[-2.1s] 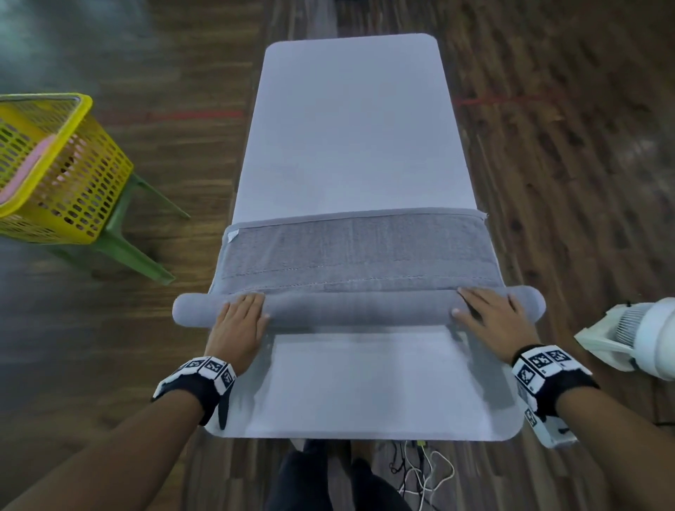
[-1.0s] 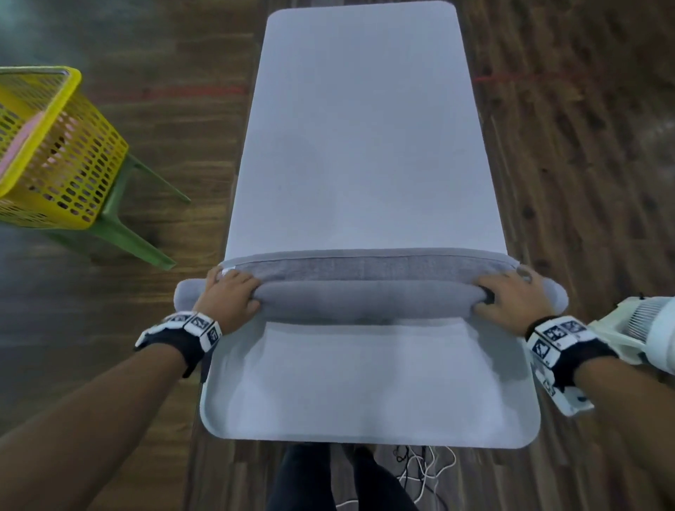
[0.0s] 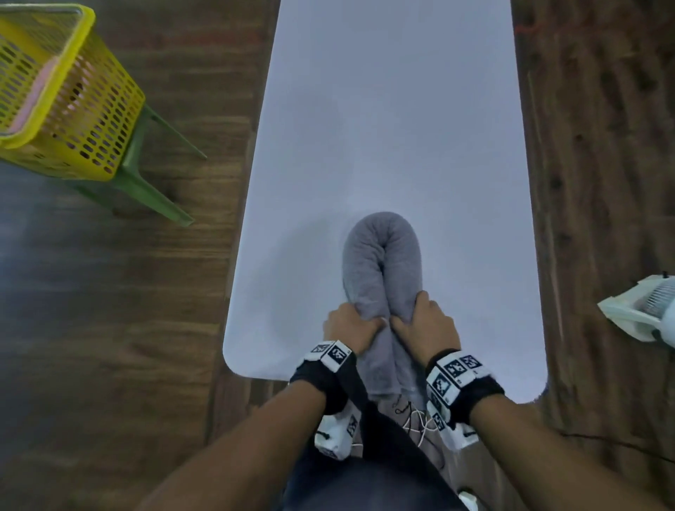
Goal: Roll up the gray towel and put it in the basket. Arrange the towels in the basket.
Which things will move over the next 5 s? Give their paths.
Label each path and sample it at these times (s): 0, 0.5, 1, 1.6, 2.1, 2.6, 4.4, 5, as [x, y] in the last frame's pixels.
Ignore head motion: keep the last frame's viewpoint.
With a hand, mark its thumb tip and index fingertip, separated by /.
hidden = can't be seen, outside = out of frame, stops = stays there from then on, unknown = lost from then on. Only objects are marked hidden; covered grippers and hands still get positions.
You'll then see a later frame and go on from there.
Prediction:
gray towel: [383, 290] [367, 288] hidden hidden hidden [11, 119] stops
gray towel: hidden hidden hidden [55, 108] [55, 108] [55, 108] [13, 95] [6, 83]
rolled pink towel: hidden hidden hidden hidden hidden [60, 65] [45, 65] [12, 38]
left hand: [385, 320]/[360, 324] [321, 356]/[329, 348] unknown
right hand: [390, 316]/[416, 310] [344, 305]/[394, 265] unknown

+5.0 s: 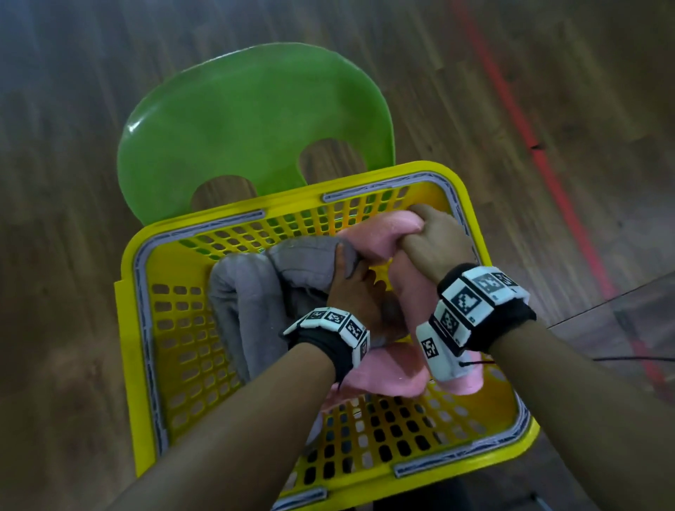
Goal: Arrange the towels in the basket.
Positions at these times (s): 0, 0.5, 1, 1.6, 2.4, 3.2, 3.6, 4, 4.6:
gray towel: [322, 272] [338, 283] [368, 364] [368, 364] [368, 364] hidden hidden [314, 280] [316, 277]
rolled pink towel: [406, 269] [486, 239] hidden hidden hidden [411, 298] [401, 289] [387, 293] [389, 290]
left hand: [407, 319]/[382, 304] [374, 303]/[365, 276] unknown
right hand: [405, 237]/[402, 221] [522, 208]/[525, 130] unknown

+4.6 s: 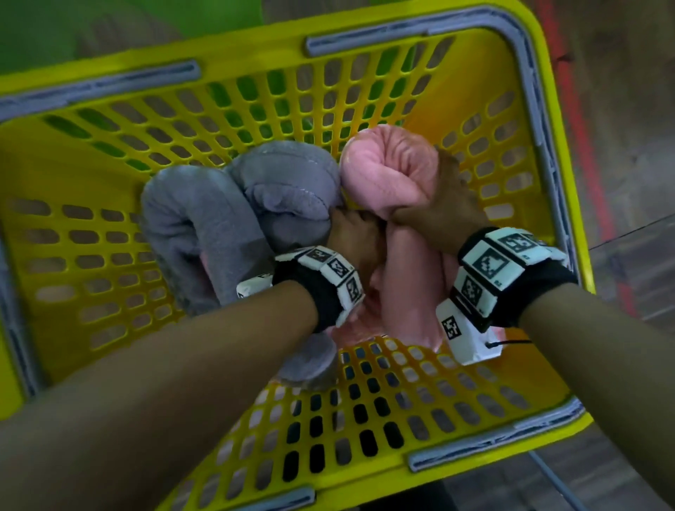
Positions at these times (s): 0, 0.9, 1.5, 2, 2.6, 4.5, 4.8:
gray towel: [211, 242] [211, 242] [211, 242] [206, 254] [209, 265] [398, 247] [398, 247]
gray towel: [295, 200] [284, 225] [291, 231] [218, 267] stops
rolled pink towel: [359, 321] [359, 321] [359, 321] [359, 321] [359, 321] [290, 322] [288, 331]
rolled pink towel: [401, 221] [380, 219] [375, 195] [375, 195] [375, 195] hidden hidden
left hand: [375, 252]/[370, 222] [302, 310]/[356, 236] [342, 279]/[350, 214] [184, 281]/[190, 287] [173, 291]/[184, 293] [320, 315]/[312, 278] [312, 318]/[295, 272]
right hand: [394, 212]/[444, 152] [369, 230]/[417, 177] [407, 222]/[412, 205] [177, 274]/[225, 216] [194, 257]/[213, 182] [310, 328]/[307, 306] [308, 367]/[310, 347]

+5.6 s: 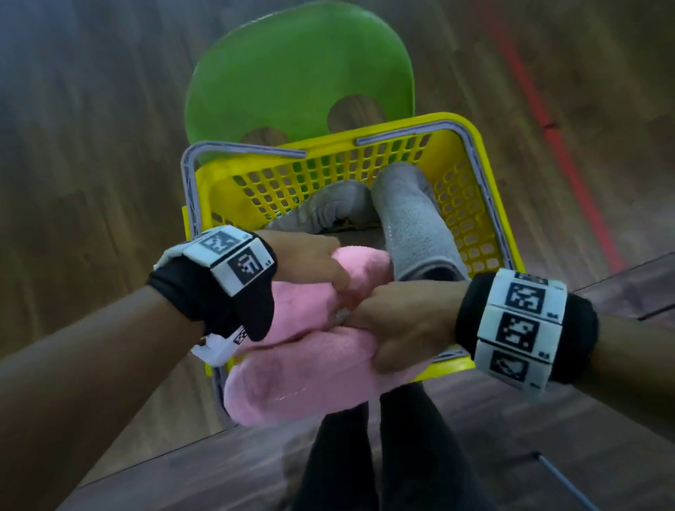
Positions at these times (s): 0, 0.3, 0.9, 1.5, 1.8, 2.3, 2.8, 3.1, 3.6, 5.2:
gray towel: [415, 223] [415, 223] [415, 223] [415, 223] [415, 223] [355, 253] [375, 255] [365, 260] [356, 260] [346, 227]
gray towel: [332, 211] [332, 211] [332, 211] [332, 211] [332, 211] [308, 228] [322, 227] [323, 228] [321, 226] [324, 247]
rolled pink towel: [316, 337] [343, 358] [360, 394] [415, 268] [417, 258] [417, 235] stops
left hand: [346, 282]/[337, 260] [375, 299]/[354, 278] [368, 336]/[343, 315] [383, 208]/[351, 217] [395, 266]/[375, 270] [326, 262]/[310, 249] [332, 247]/[325, 234] [303, 232]/[298, 218] [321, 234]/[307, 204] [311, 235]/[302, 235]
right hand: [378, 356]/[352, 341] [447, 368]/[416, 367] [487, 445]/[441, 457] [533, 287]/[469, 286] [482, 244]/[431, 232] [328, 245]/[322, 247] [350, 272]/[365, 259] [343, 257]/[365, 230] [339, 236]/[351, 197] [309, 261]/[308, 269]

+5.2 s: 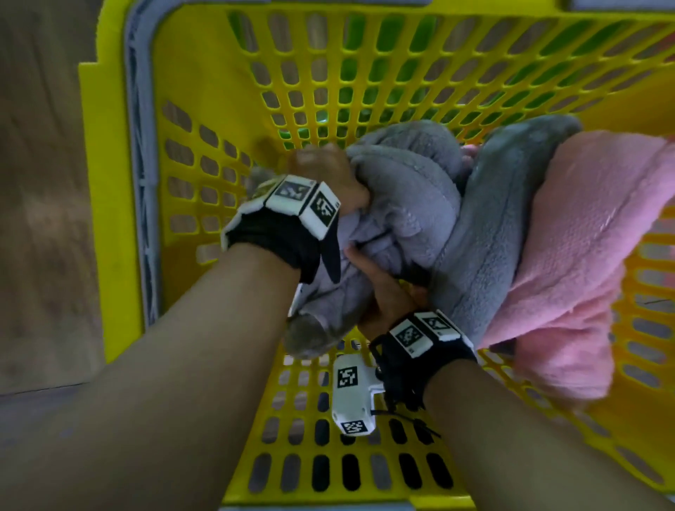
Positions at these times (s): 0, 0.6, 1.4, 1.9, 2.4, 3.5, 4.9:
gray towel: [380, 221] [375, 239] [338, 228] [344, 221] [352, 231] [346, 258] [346, 258]
rolled pink towel: [580, 253] [580, 253] [580, 253] [580, 253] [580, 253] [581, 219] [319, 240]
left hand: [354, 188]/[337, 183] [353, 217]/[324, 223] unknown
right hand: [344, 236]/[337, 243] [362, 267]/[380, 239] [330, 254]/[367, 229] [366, 233]/[398, 210] [354, 245]/[377, 238] [644, 253]/outside [510, 240]/[578, 204]

